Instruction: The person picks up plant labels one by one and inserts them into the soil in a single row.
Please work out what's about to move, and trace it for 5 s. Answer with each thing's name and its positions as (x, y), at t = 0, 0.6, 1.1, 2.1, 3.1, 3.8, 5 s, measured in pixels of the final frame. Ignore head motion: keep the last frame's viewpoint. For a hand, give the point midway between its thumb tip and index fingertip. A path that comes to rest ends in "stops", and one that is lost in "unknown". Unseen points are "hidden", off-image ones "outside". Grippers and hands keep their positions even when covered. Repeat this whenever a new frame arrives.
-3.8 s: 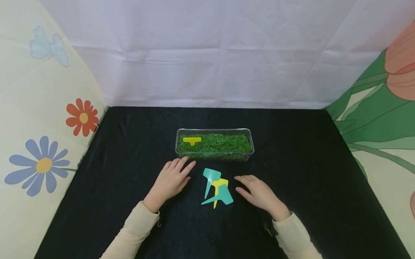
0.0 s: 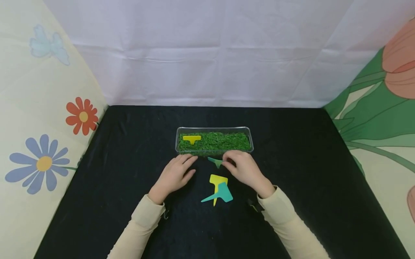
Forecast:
teal plant label: (216, 162) (215, 163) (215, 164) (215, 165) (210, 138) stops
left hand: (205, 165) (213, 158) (221, 158) (222, 163) (216, 137) stops
right hand: (231, 164) (229, 163) (227, 164) (227, 164) (240, 174) (244, 176) (245, 177)

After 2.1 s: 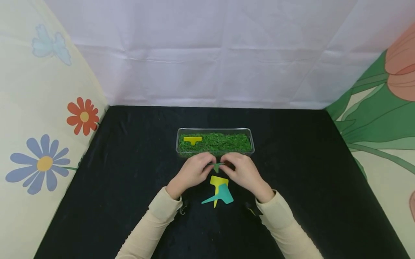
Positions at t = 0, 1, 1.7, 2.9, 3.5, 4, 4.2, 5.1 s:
teal plant label: (217, 166) (212, 139) (210, 137) (210, 138) stops
left hand: (224, 165) (218, 138) (217, 135) (216, 136) (216, 137) (216, 138) (216, 137) (217, 167)
right hand: (229, 166) (241, 175) (246, 177) (246, 179) (246, 179) (245, 180) (245, 181) (242, 185)

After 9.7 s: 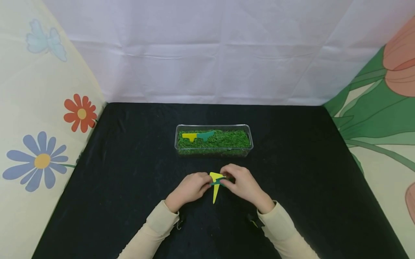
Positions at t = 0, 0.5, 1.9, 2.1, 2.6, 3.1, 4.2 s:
teal plant label: (221, 181) (223, 178) (230, 175) (232, 174) (234, 167) (232, 162) (231, 147)
left hand: (220, 187) (221, 185) (207, 174) stops
right hand: (228, 179) (227, 179) (237, 177) (239, 176) (240, 168) (239, 163) (238, 148)

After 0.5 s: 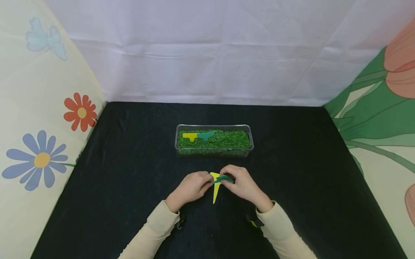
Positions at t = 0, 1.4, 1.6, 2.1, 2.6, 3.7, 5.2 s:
teal plant label: (224, 178) (231, 176) (233, 174) (234, 168) (233, 162) (232, 147) (227, 131)
left hand: (221, 185) (207, 174) stops
right hand: (228, 180) (237, 177) (239, 176) (240, 169) (239, 163) (238, 148) (234, 130)

